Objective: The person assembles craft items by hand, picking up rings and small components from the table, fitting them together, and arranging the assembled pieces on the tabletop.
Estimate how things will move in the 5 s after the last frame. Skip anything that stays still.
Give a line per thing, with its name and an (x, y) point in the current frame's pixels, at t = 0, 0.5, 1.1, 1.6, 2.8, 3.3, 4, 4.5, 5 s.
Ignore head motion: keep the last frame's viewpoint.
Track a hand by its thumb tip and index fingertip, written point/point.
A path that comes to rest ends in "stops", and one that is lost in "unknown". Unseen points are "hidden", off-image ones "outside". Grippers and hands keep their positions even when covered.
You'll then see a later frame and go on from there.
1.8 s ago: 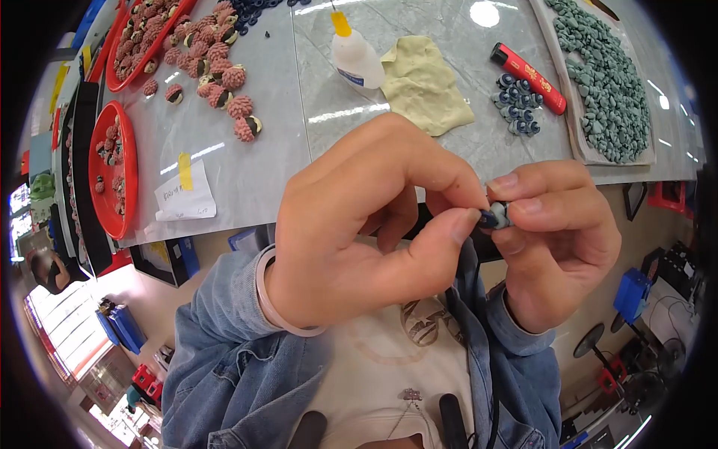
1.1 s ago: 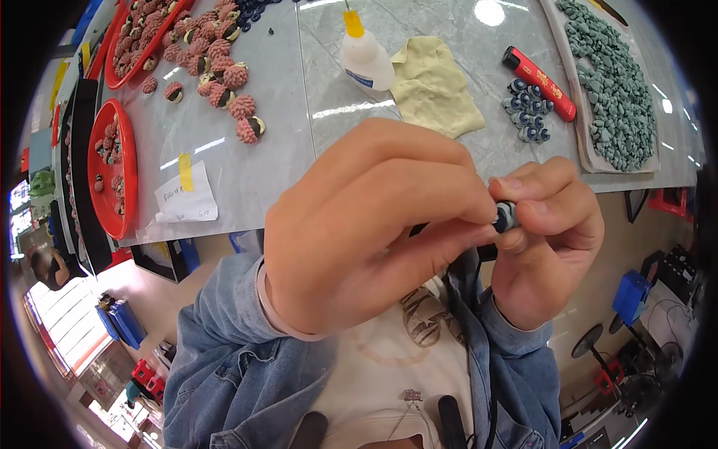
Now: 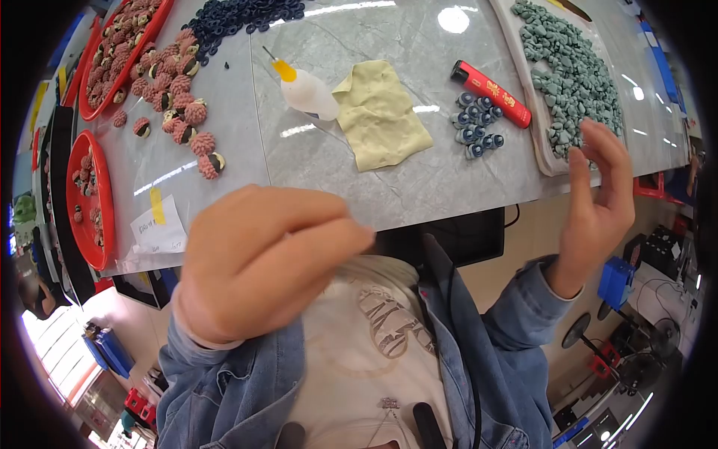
dark blue ring: hidden hidden hidden (211, 59) (378, 358) (371, 363) (342, 330) hidden hidden
small grey-green piece: hidden hidden hidden (625, 181) (551, 285) (424, 345) (354, 328) (356, 337) (424, 291)
left hand: (314, 242)/(348, 230) (165, 154)/(173, 129) (202, 52)/(207, 41) (204, 59)/(205, 48) (349, 361)/(373, 363) (342, 370)/(357, 372) (313, 342)/(317, 333) (323, 344)/(315, 354) (343, 323)/(337, 333)
right hand: (575, 148)/(582, 129) (582, 126)/(582, 112) (612, 156)/(618, 140) (627, 196)/(632, 174) (556, 300)/(561, 282) (422, 358)/(425, 352) (343, 348)/(345, 340) (340, 352)/(342, 346) (351, 336)/(358, 325)

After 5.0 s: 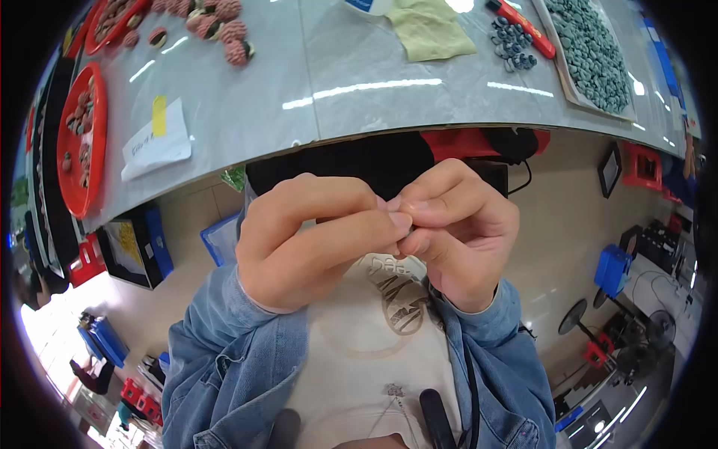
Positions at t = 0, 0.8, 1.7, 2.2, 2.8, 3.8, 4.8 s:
dark blue ring: hidden (576, 101) (541, 66) stops
small grey-green piece: (485, 181) (570, 97) (537, 66) stops
dark blue ring: hidden hidden hidden hidden hidden (456, 53) (442, 46)
small grey-green piece: hidden hidden hidden hidden (628, 85) (486, 78) (454, 56)
left hand: (388, 224)/(392, 219) (400, 97)/(401, 63) unknown
right hand: (399, 243)/(416, 215) (572, 107)/(584, 85) (602, 67)/(603, 54) (620, 72)/(621, 59) (628, 92)/(630, 76) (492, 99)/(490, 60) (441, 84)/(474, 55)

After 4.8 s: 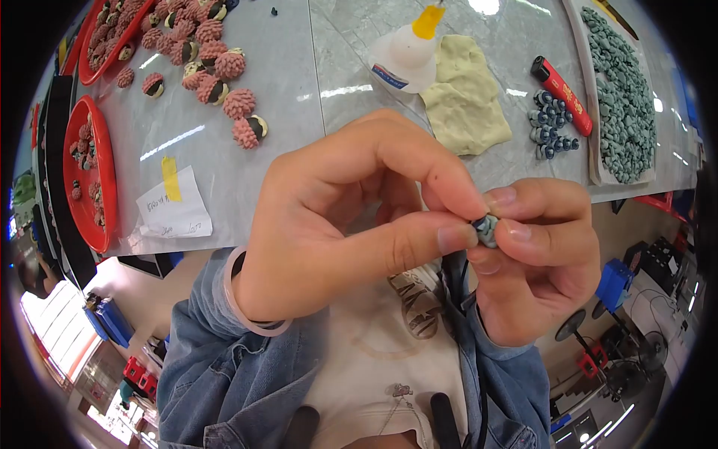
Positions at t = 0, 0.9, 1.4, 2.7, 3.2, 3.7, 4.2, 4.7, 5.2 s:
dark blue ring: (480, 226) (480, 234) (498, 234) hidden hidden hidden hidden hidden hidden
small grey-green piece: (489, 231) (488, 231) (508, 233) hidden hidden hidden hidden hidden hidden
dark blue ring: hidden hidden hidden hidden hidden hidden (525, 227) (527, 243) (534, 267)
small grey-green piece: hidden hidden hidden hidden hidden (653, 212) (562, 249) (533, 246) (543, 268)
left hand: (464, 254)/(448, 203) (456, 244)/(461, 203) (465, 246)/(473, 211) unknown
right hand: (467, 260)/(508, 241) (472, 265)/(502, 232) (510, 255)/(532, 207) (640, 133)/(642, 122) (654, 172)/(658, 160) (655, 220)/(659, 203) (545, 274)/(571, 253) (517, 246)/(557, 253) (511, 288)/(549, 282)

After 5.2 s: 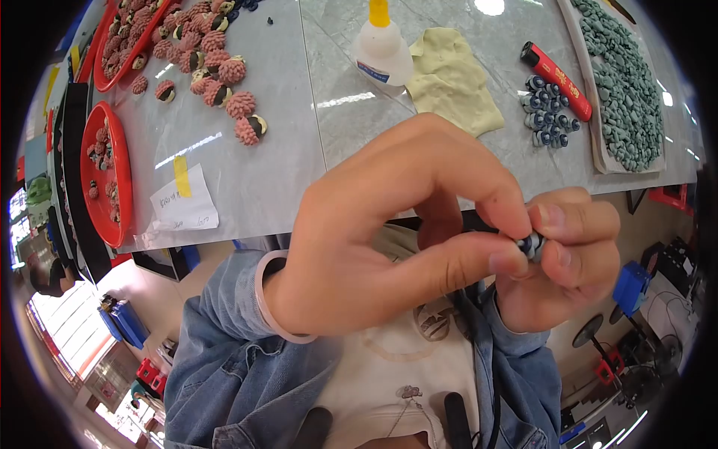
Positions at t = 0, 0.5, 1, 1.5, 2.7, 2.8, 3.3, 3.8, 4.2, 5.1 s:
dark blue ring: (525, 245) (555, 221) (577, 202) (567, 150) hidden hidden hidden hidden hidden hidden
small grey-green piece: (535, 246) (518, 237) (576, 204) (560, 149) hidden hidden hidden hidden hidden hidden
dark blue ring: hidden hidden hidden hidden hidden hidden outside (318, 246) (474, 247) (489, 228)
small grey-green piece: hidden hidden hidden hidden hidden hidden (663, 142) (620, 173) (492, 239) (497, 220)
left hand: (496, 277)/(496, 219) (456, 241)/(488, 219) (486, 251)/(497, 176) (456, 292)/(445, 206) outside outside outside (289, 249)/(284, 211) (455, 247)/(444, 212) (470, 247)/(449, 202)
right hand: (502, 269)/(543, 261) (516, 272)/(534, 231) (584, 234)/(584, 181) (571, 162)/(579, 144) (651, 125)/(653, 114) (657, 134)/(660, 123) (667, 154)/(671, 140) (594, 257)/(611, 234) (485, 267)/(520, 236) (499, 258)/(516, 209)

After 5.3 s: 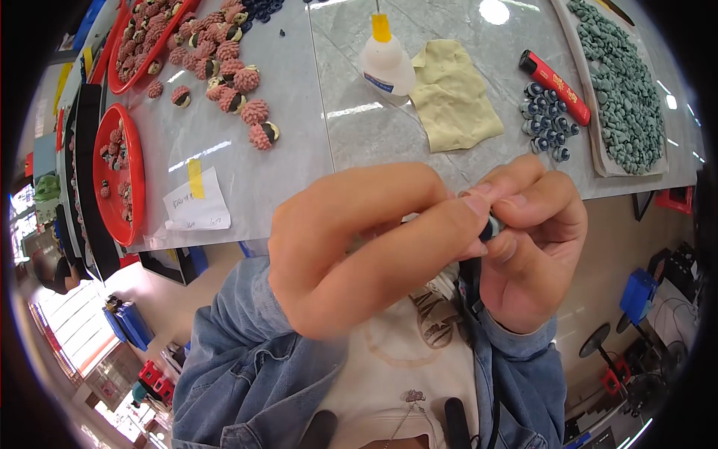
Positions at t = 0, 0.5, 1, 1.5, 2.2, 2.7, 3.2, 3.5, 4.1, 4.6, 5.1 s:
dark blue ring: (486, 230) (598, 172) (571, 146) hidden hidden hidden hidden hidden hidden hidden hidden
small grey-green piece: (494, 226) (592, 173) (565, 146) hidden hidden hidden hidden hidden hidden hidden hidden
dark blue ring: hidden hidden hidden hidden hidden (256, 58) (490, 298) (497, 271) (526, 256) (580, 166) (577, 161)
small grey-green piece: hidden hidden hidden hidden (662, 172) (660, 204) (508, 287) (508, 270) (537, 251) (575, 167) (572, 162)
left hand: (469, 247)/(457, 204) (381, 185)/(388, 150) (350, 186)/(363, 155) (150, 21)/outside outside (226, 50)/(218, 56) (468, 310)/(452, 277) (481, 287)/(481, 252) (489, 287)/(485, 239) (450, 253)/(462, 213) (455, 245)/(467, 223)
right hand: (493, 263)/(508, 215) (594, 193)/(608, 162) (582, 158)/(586, 139) (612, 86)/(608, 70) (665, 181)/(668, 160) (663, 217)/(671, 190) (502, 302)/(529, 273) (500, 293)/(533, 269) (542, 273)/(557, 237) (586, 183)/(594, 165) (583, 174)/(587, 157)

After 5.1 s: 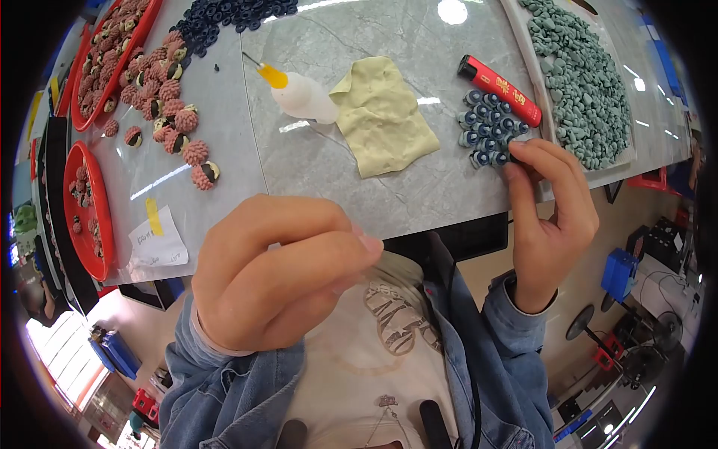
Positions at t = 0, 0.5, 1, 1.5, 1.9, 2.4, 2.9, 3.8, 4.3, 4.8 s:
dark blue ring: hidden hidden hidden hidden hidden (308, 325) (391, 273) (505, 204) (536, 182) (508, 158)
small grey-green piece: hidden hidden hidden hidden (629, 152) (462, 252) (408, 268) (423, 264) (530, 182) (502, 158)
left hand: (355, 263)/(356, 243) (142, 213)/(139, 202) (151, 12)/outside outside (216, 1)/outside (297, 328)/(295, 298) (375, 284)/(363, 249) (398, 270)/(388, 245) (336, 260)/(325, 223) (333, 265)/(354, 254)
right hand: (522, 169)/(524, 151) (606, 128)/(607, 112) (605, 116)/(606, 104) (627, 143)/(627, 129) (632, 162)/(638, 146) (473, 269)/(487, 227) (406, 288)/(424, 254) (420, 298)/(434, 244) (533, 195)/(546, 167) (525, 168)/(532, 152)

